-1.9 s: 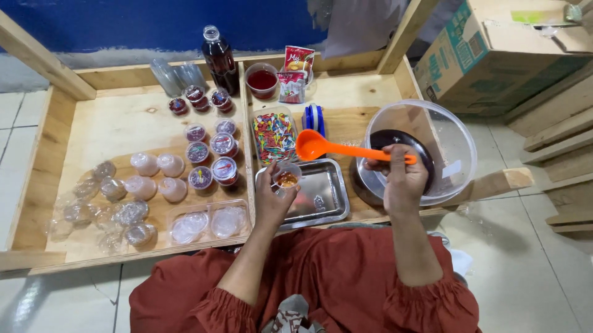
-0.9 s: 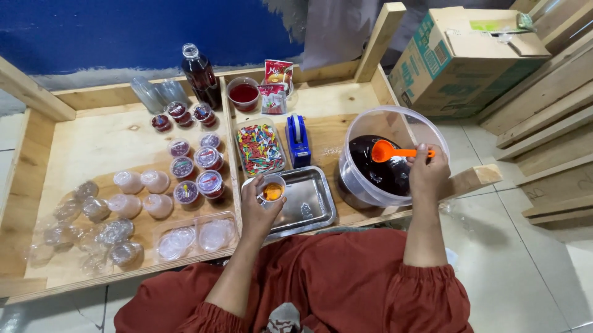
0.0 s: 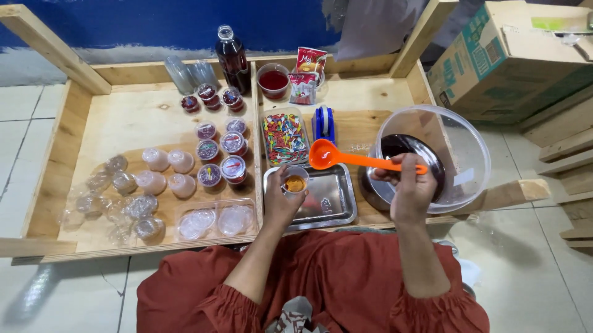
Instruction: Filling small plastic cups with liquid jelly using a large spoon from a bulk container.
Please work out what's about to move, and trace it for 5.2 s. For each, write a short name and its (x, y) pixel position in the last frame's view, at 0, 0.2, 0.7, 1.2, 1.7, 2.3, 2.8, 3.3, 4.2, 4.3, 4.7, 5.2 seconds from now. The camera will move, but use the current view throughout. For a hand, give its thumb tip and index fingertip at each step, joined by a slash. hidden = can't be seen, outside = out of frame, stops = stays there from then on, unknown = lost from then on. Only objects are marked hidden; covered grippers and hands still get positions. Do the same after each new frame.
orange plastic ladle: (359, 160) (329, 172) (400, 141) (437, 154) (446, 156) (383, 155) (331, 170) (446, 149) (452, 155) (450, 155) (370, 162) (345, 167)
right hand: (412, 154)/(397, 160) (360, 171)/(350, 176) (462, 155)/(444, 156) (460, 151)/(455, 155) (479, 155)/(469, 158) (448, 155)/(428, 160) (363, 175)/(350, 179) (492, 155)/(480, 156) (518, 166)/(497, 166) (521, 168)/(497, 167) (429, 160)/(411, 165) (391, 172)/(376, 173)

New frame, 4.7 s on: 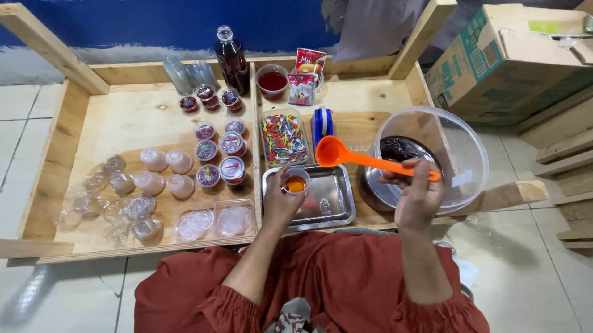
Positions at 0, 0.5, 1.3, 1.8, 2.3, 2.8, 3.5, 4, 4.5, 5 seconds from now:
orange plastic ladle: (369, 162) (343, 167) (421, 161) (444, 155) (364, 164) (346, 167) (424, 148) (412, 160) stops
right hand: (427, 160)/(409, 165) (389, 172)/(374, 172) (442, 155)/(436, 158) (507, 163)/(487, 165) (425, 160)/(405, 167) (385, 174)/(371, 175) (483, 162)/(463, 161) (448, 155)/(433, 162) (442, 157)/(429, 163) (454, 158)/(438, 162)

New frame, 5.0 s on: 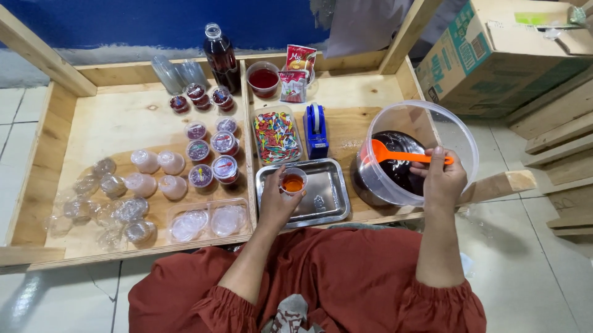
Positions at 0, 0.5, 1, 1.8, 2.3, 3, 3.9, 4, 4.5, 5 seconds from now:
orange plastic ladle: (406, 156) (397, 163) (396, 164) (420, 153) (442, 149) (339, 170) (400, 146) (412, 144) (412, 153) (398, 166)
right hand: (446, 149)/(430, 154) (429, 151)/(416, 157) (426, 151)/(415, 157) (470, 150)/(456, 153) (509, 159)/(489, 161) (386, 167)/(372, 173) (463, 157)/(441, 156) (472, 156)/(456, 156) (459, 152)/(443, 158) (426, 154)/(416, 161)

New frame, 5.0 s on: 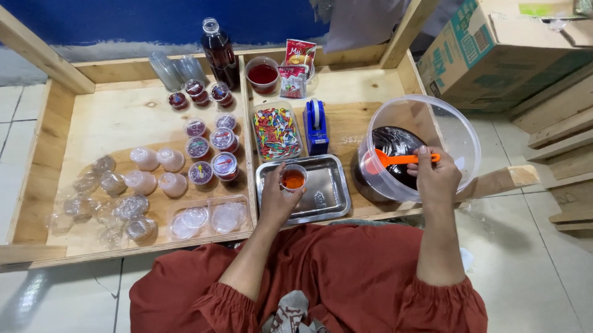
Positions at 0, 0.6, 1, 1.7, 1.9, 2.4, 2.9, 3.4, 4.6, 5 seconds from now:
orange plastic ladle: (398, 160) (398, 163) (421, 151) (438, 146) (442, 144) (410, 143) (379, 152) (365, 157) (336, 165) (337, 163)
right hand: (427, 148)/(418, 154) (428, 149)/(417, 154) (466, 144)/(459, 146) (485, 146)/(473, 150) (495, 149)/(478, 150) (473, 149)/(457, 151) (438, 146)/(421, 153) (418, 150)/(401, 156) (370, 160)/(361, 167) (370, 162)/(358, 165)

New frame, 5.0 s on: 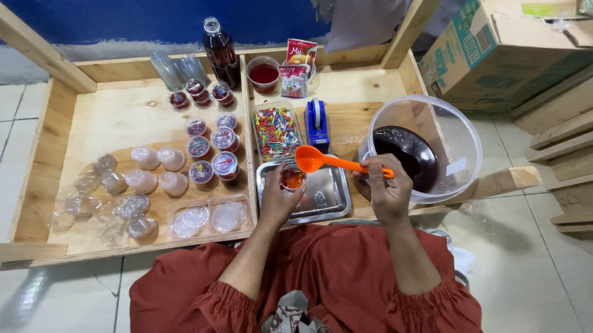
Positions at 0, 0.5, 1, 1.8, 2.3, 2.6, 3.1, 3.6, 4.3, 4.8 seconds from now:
orange plastic ladle: (338, 163) (359, 156) (338, 171) (401, 135) (410, 146) (405, 154) (423, 144) (387, 150) (331, 179) (345, 168)
right hand: (371, 161)/(359, 165) (395, 151)/(382, 158) (354, 157)/(349, 164) (460, 145)/(441, 143) (436, 140)/(428, 144) (448, 142)/(437, 146) (473, 145)/(455, 147) (454, 150)/(432, 154) (364, 173)/(351, 180) (393, 157)/(377, 162)

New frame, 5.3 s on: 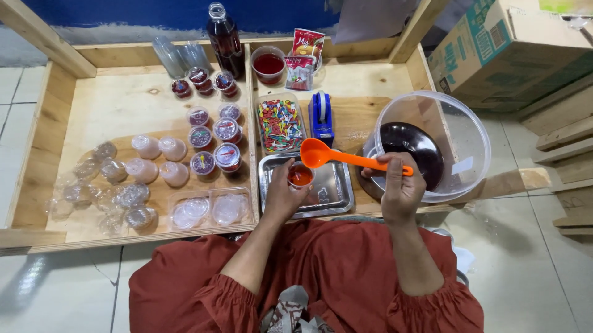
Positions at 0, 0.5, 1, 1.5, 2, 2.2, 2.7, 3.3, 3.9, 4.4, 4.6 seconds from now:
orange plastic ladle: (348, 158) (335, 161) (341, 161) (329, 171) (323, 180) (321, 179) (313, 177) (312, 178) (314, 186) stops
small clear plastic cup: (299, 176) (299, 173) (295, 174) (289, 178) (289, 180) (288, 182) (288, 187) (283, 188) (279, 191) stops
left hand: (311, 188)/(292, 160) (311, 186)/(291, 159) (306, 187)/(288, 158) (298, 190)/(282, 164) (298, 193)/(282, 167) (295, 193)/(281, 168) (287, 199)/(281, 175) (288, 201)/(274, 172) (213, 165)/(198, 155) (166, 166)/(159, 173) (174, 163)/(165, 170)
right hand: (399, 157)/(379, 159) (362, 185)/(350, 175) (362, 158)/(356, 162) (336, 176)/(337, 171) (344, 195)/(344, 189) (342, 196)/(343, 193) (330, 193)/(338, 191) (315, 183)/(323, 178) (230, 196)/(230, 189) (183, 211)/(191, 200) (179, 210)/(184, 207)

